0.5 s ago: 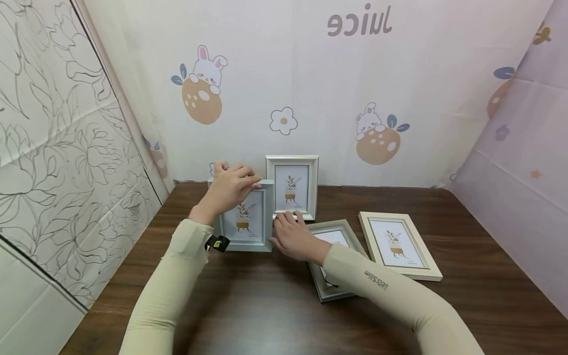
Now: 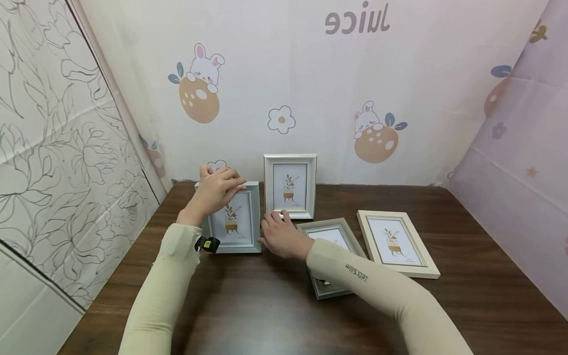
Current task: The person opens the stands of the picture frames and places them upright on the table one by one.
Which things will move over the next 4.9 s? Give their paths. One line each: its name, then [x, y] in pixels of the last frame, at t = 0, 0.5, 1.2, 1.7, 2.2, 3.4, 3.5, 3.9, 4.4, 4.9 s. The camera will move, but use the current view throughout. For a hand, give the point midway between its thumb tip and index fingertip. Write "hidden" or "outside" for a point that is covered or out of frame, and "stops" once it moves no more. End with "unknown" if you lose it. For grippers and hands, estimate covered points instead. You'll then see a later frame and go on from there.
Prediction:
left hand: [254, 184] [254, 188] [256, 190] [269, 188] [296, 201] [314, 220] [313, 219] [310, 211] [304, 204] [302, 202]
right hand: [269, 235] [271, 237] [279, 235] [306, 226] [328, 221] [336, 226] [337, 226] [343, 219] [348, 213] [350, 211]

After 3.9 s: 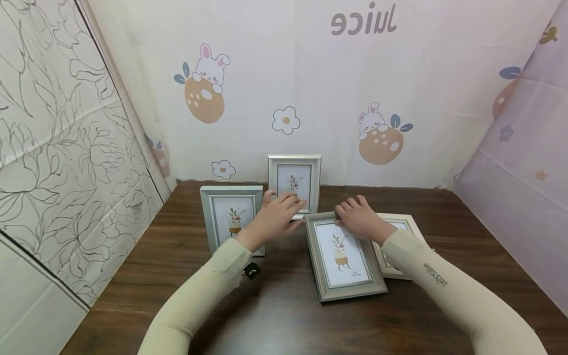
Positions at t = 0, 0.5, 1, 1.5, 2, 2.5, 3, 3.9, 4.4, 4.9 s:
gray-bronze picture frame: [343, 254] [344, 254] [345, 254] [343, 237] [347, 232] [353, 226] [341, 207] [338, 192] [332, 192] [329, 193]
left hand: [314, 212] [308, 205] [307, 203] [302, 189] [294, 173] [298, 179] [299, 182] [293, 181] [303, 183] [308, 186]
right hand: [347, 220] [352, 215] [354, 213] [355, 198] [352, 193] [353, 193] [355, 194] [373, 196] [373, 201] [377, 199]

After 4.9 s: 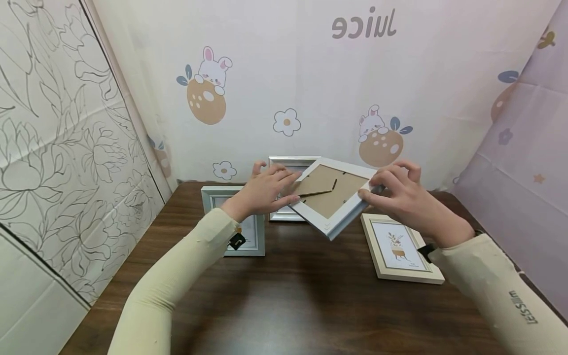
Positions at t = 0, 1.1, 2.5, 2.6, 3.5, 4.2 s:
gray-bronze picture frame: [329, 193] [327, 196] [328, 201] [328, 200] [338, 193] [343, 194]
right hand: [376, 200] [374, 205] [375, 204] [374, 205] [377, 190] [375, 182]

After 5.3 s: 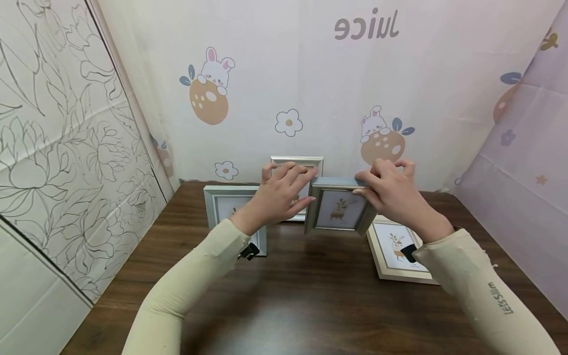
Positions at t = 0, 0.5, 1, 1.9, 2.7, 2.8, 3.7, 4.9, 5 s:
gray-bronze picture frame: [340, 208] [334, 214] [330, 219] [318, 223] stops
left hand: [325, 186] [332, 190] [327, 187] [314, 187] [310, 188] [310, 187] [310, 187] [335, 204] [338, 209]
right hand: [365, 187] [355, 189] [350, 190] [337, 192] [332, 192] [332, 192] [331, 191] [379, 183] [384, 185]

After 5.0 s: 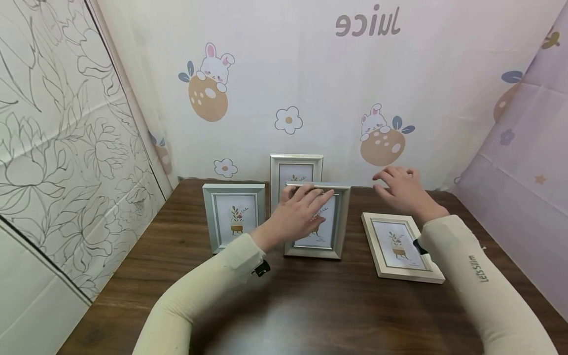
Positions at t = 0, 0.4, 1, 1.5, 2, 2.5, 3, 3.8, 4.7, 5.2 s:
left hand: [338, 207] [346, 225] [353, 249] [355, 262] [356, 264] [354, 256] [353, 237] [346, 215] [335, 204] [332, 203]
right hand: [384, 183] [399, 199] [409, 217] [404, 221] [401, 220] [406, 220] [413, 215] [416, 206] [418, 204] [418, 197]

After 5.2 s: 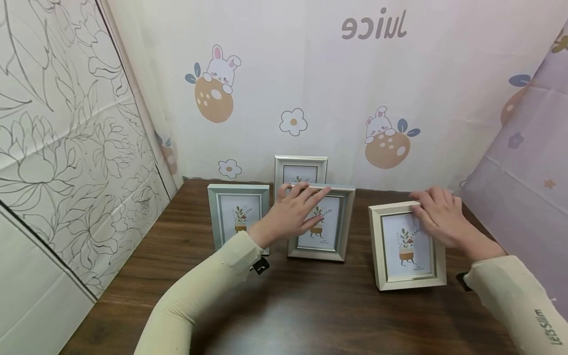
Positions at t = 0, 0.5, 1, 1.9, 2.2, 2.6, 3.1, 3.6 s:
cream picture frame: [407, 245] [409, 242] [416, 226] [403, 182] [397, 171] [388, 157] [377, 160] [364, 175]
left hand: [336, 204] [335, 201] [337, 195] [335, 181] [332, 174] [328, 168] [320, 160] [324, 161]
right hand: [423, 201] [424, 201] [425, 186] [424, 175] [423, 170] [417, 166] [413, 178] [401, 198]

